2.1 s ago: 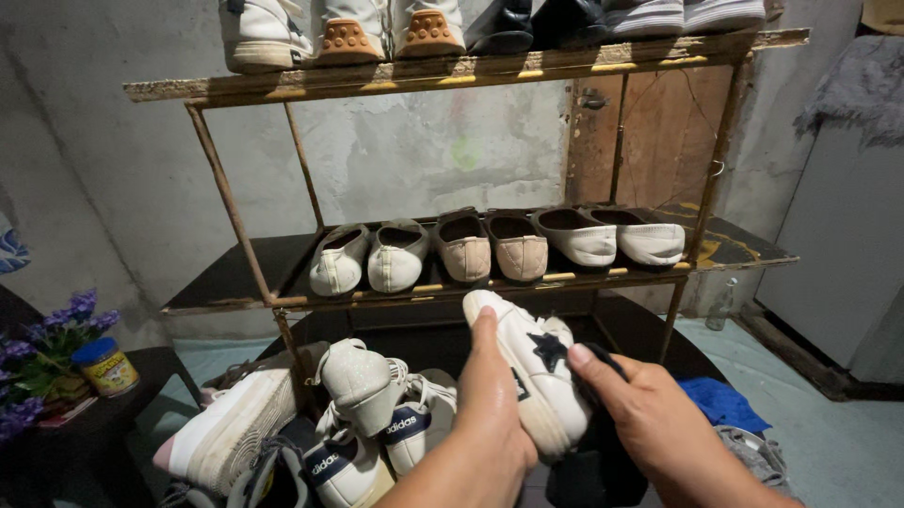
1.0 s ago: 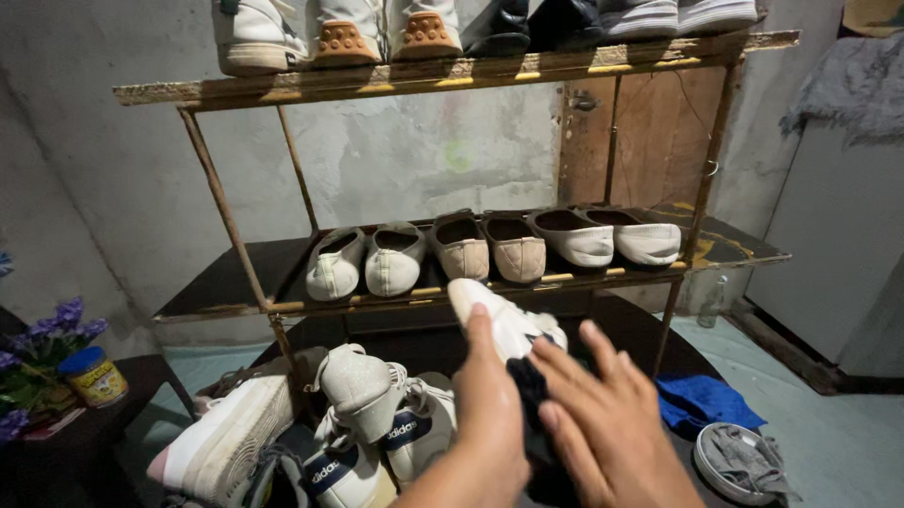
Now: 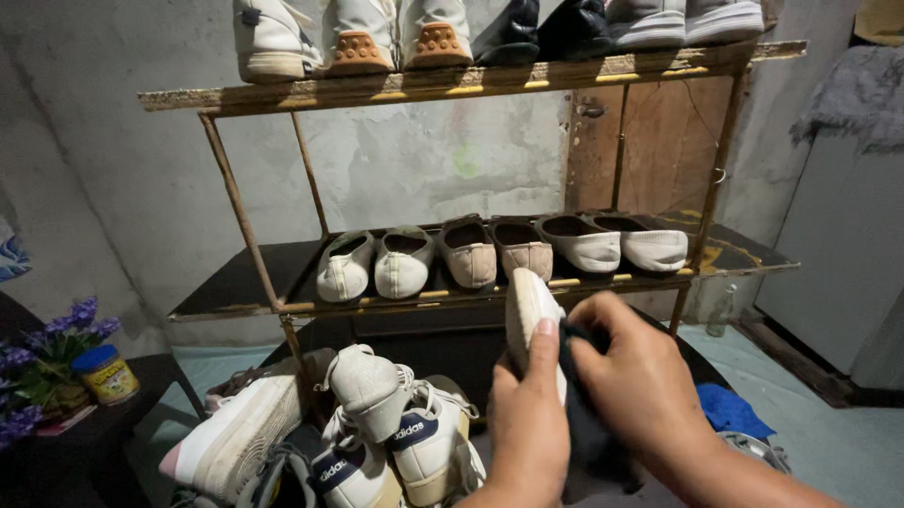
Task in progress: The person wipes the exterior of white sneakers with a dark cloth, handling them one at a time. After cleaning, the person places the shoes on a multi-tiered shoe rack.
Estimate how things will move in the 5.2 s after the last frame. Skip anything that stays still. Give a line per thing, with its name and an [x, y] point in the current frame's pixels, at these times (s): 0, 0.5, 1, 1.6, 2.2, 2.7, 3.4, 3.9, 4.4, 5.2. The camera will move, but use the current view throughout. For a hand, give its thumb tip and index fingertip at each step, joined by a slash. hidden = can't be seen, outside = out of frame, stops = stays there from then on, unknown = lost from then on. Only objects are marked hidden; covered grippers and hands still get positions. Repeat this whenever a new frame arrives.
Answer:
white sneaker with black star: [537, 336] [516, 371] [518, 369] [528, 362] [561, 381] [568, 419] [585, 411] [580, 420] [578, 426] [577, 437]
dark cloth: [585, 416] [562, 411] [559, 399] [608, 433] [630, 435] [614, 391] [684, 447] [676, 470] [651, 461] [617, 438]
left hand: [538, 321]/[529, 350] [478, 342]/[535, 346] [486, 343]/[547, 343] [471, 332]/[532, 328] [484, 356]/[556, 347] [508, 368]/[546, 381] [606, 382]/[553, 339] [600, 383]/[532, 348] [582, 385]/[551, 336] [561, 401]/[585, 371]
right hand: [572, 339]/[575, 315] [551, 401]/[554, 378] [551, 383]/[557, 363] [603, 370]/[612, 348] [639, 337]/[629, 348] [594, 363]/[594, 365] [634, 347]/[632, 355] [603, 377]/[607, 368] [598, 392]/[610, 371] [569, 394]/[571, 365]

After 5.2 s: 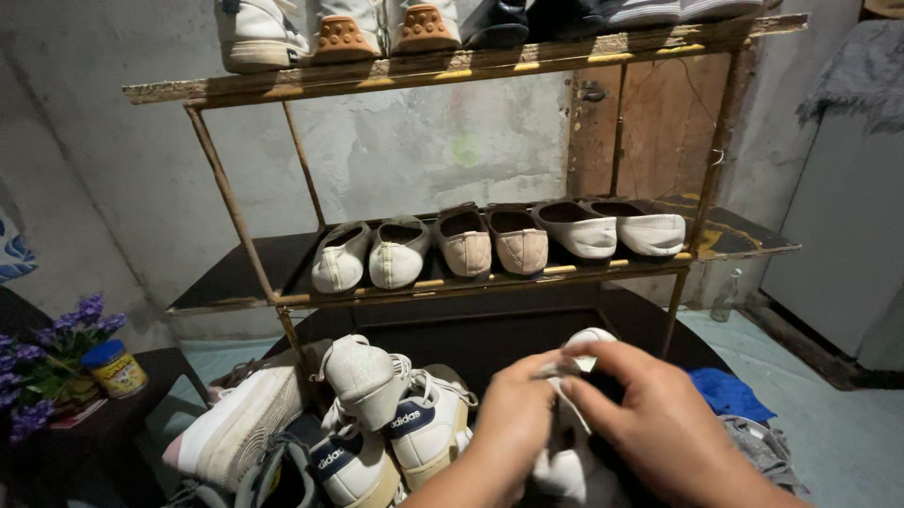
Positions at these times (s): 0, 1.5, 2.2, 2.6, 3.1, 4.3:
white sneaker with black star: [571, 423] [604, 433] [749, 458] [736, 476] [712, 459] [641, 411]
dark cloth: [607, 423] [606, 352] [729, 355] [710, 376] [693, 361] [640, 365]
left hand: [555, 388]/[579, 358] [597, 377]/[597, 381] [729, 412]/[728, 407] [716, 429]/[711, 426] [689, 421]/[688, 412] [612, 368]/[619, 371]
right hand: [559, 380]/[562, 351] [610, 371]/[598, 352] [739, 365]/[712, 337] [725, 390]/[694, 367] [699, 364]/[684, 354] [670, 388]/[640, 366]

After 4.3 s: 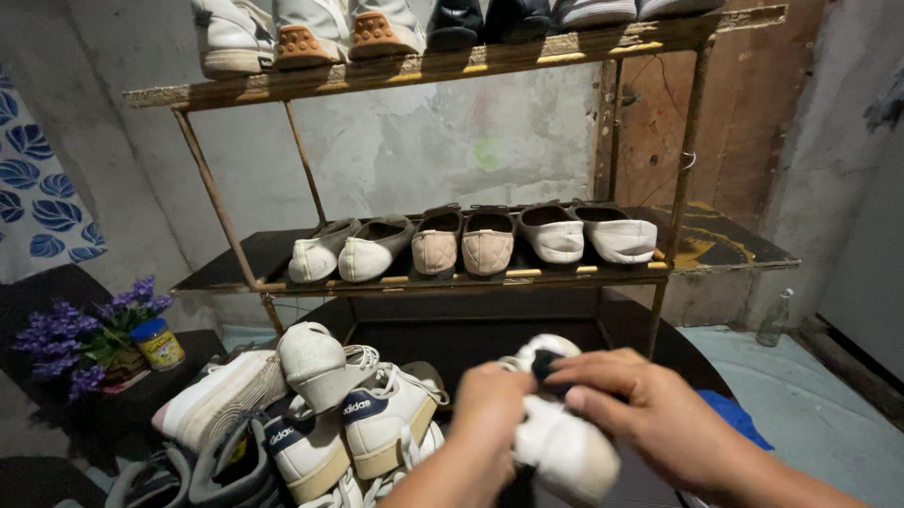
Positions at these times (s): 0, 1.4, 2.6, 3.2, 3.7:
white sneaker with black star: [559, 421] [539, 437] [328, 423] [451, 416] [472, 403]
dark cloth: [554, 373] [560, 355] [294, 433] [451, 341] [501, 306]
left hand: [537, 374]/[544, 378] [523, 379]/[525, 383] [321, 365]/[333, 365] [428, 341]/[439, 353] [455, 343]/[465, 351]
right hand: [575, 398]/[559, 374] [546, 373]/[553, 330] [281, 440]/[287, 419] [440, 346]/[442, 319] [487, 307]/[494, 288]

